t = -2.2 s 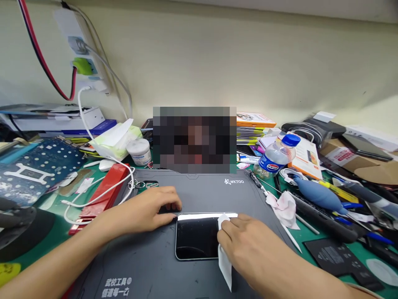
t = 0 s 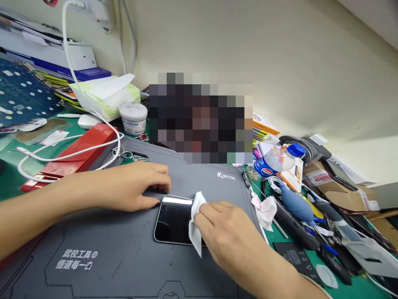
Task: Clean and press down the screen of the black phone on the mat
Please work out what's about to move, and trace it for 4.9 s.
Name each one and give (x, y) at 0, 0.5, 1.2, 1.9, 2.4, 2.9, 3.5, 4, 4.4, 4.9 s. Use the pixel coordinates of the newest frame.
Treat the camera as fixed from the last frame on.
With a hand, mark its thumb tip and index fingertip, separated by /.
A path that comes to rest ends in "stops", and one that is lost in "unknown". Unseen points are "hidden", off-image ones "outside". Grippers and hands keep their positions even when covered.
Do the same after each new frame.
white cleaning wipe: (197, 221) (210, 229) (230, 221) (216, 213) (207, 210) (215, 214) (204, 207) (206, 212) (202, 220) (207, 224)
left hand: (153, 196)/(161, 198) (155, 197)/(161, 198) (160, 192)/(162, 200) (158, 194)/(162, 199) (157, 196)/(163, 200) (158, 197)/(163, 200) (160, 195)/(163, 198) (153, 195)/(162, 198) (155, 192)/(161, 199) (157, 181)/(156, 186)
right hand: (210, 227)/(202, 243) (226, 228)/(217, 238) (243, 210)/(242, 222) (218, 201)/(219, 214) (211, 203)/(210, 212) (227, 207)/(222, 216) (216, 208)/(208, 218) (210, 224)/(203, 232) (211, 225)/(195, 227) (218, 238)/(203, 239)

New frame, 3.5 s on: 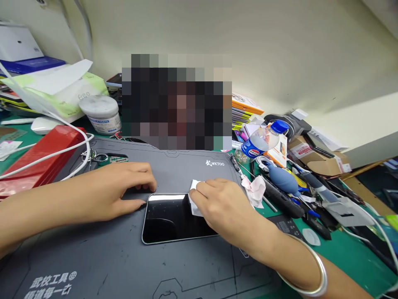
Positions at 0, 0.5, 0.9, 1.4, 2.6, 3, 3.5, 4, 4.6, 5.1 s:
white cleaning wipe: (195, 199) (198, 203) (194, 212) (198, 215) (204, 211) (206, 203) (200, 201) (216, 203) (219, 208) (218, 207)
left hand: (145, 195)/(150, 198) (139, 196)/(149, 198) (140, 193)/(148, 199) (141, 180)/(141, 186) (140, 187)/(140, 185) (137, 188)/(140, 184) (138, 188)/(140, 184) (140, 188)/(140, 185) (139, 194)/(142, 186) (139, 221)/(141, 189)
right hand: (207, 197)/(200, 208) (203, 214)/(196, 223) (203, 215)/(188, 220) (211, 226)/(196, 231) (222, 221)/(211, 226) (219, 212)/(213, 220) (212, 207)/(205, 217) (220, 211)/(218, 226) (216, 227)/(218, 241) (209, 223)/(214, 237)

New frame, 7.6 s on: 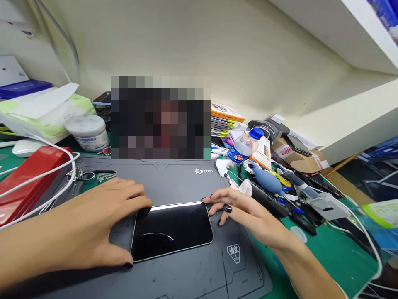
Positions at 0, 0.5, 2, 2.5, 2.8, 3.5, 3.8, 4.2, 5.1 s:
left hand: (122, 248)/(146, 216) (123, 246)/(146, 217) (125, 243)/(145, 217) (123, 239)/(146, 213) (120, 238)/(144, 213) (120, 238)/(145, 214) (120, 240)/(145, 215) (121, 245)/(146, 215) (127, 245)/(144, 217)
right hand: (220, 206)/(211, 201) (230, 203)/(218, 193) (213, 207)/(206, 198) (208, 201)/(200, 196) (207, 199)/(199, 196) (208, 199)/(203, 203) (210, 198)/(205, 203) (214, 193)/(210, 197) (208, 197)/(199, 193)

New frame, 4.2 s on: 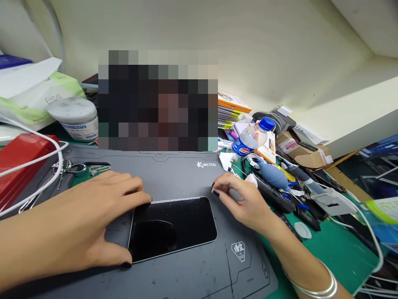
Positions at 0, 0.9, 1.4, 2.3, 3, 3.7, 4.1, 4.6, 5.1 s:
left hand: (119, 239)/(145, 209) (125, 240)/(143, 211) (125, 242)/(142, 212) (126, 240)/(142, 211) (125, 241)/(143, 211) (121, 237)/(140, 215) stops
right hand: (219, 187)/(216, 191) (213, 191)/(204, 186) (210, 191)/(205, 192) (211, 192)/(205, 188) (210, 192)/(208, 194) (241, 180)/(225, 179) (246, 180)/(225, 178) (247, 180)/(224, 183) (257, 184)/(229, 179)

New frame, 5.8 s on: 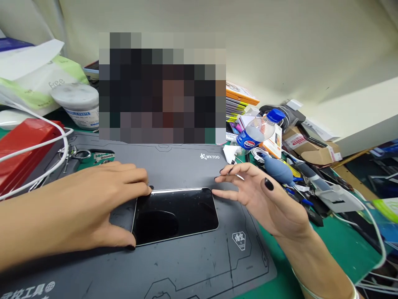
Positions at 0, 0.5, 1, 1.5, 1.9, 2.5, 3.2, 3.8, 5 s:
clear glass screen protector: (176, 216) (175, 216) (175, 216) (175, 215) (176, 217) (180, 215) (183, 212) stops
left hand: (129, 227)/(141, 205) (129, 227)/(143, 203) (124, 223)/(144, 203) (123, 225)/(142, 204) (124, 222)/(142, 204) (128, 240)/(146, 210) (132, 241)/(146, 210) stops
right hand: (259, 177)/(232, 174) (263, 162)/(239, 172) (269, 161)/(238, 172) (270, 161)/(239, 172) (270, 161)/(240, 171) (280, 158)/(242, 171) (269, 158)/(240, 172) (260, 162)/(237, 176) (213, 221)/(201, 197)

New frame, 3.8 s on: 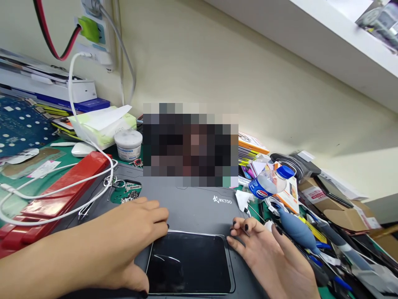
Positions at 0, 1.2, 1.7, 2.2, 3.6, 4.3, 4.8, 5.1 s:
left hand: (135, 289)/(154, 252) (136, 288)/(151, 248) (138, 292)/(148, 247) (139, 289)/(149, 245) (139, 287)/(150, 241) stops
right hand: (271, 221)/(249, 230) (222, 283)/(211, 248) (225, 274)/(209, 259) (223, 273)/(209, 259) (222, 271)/(208, 258) (220, 273)/(207, 261) (219, 271)/(207, 263) (216, 275)/(206, 264)

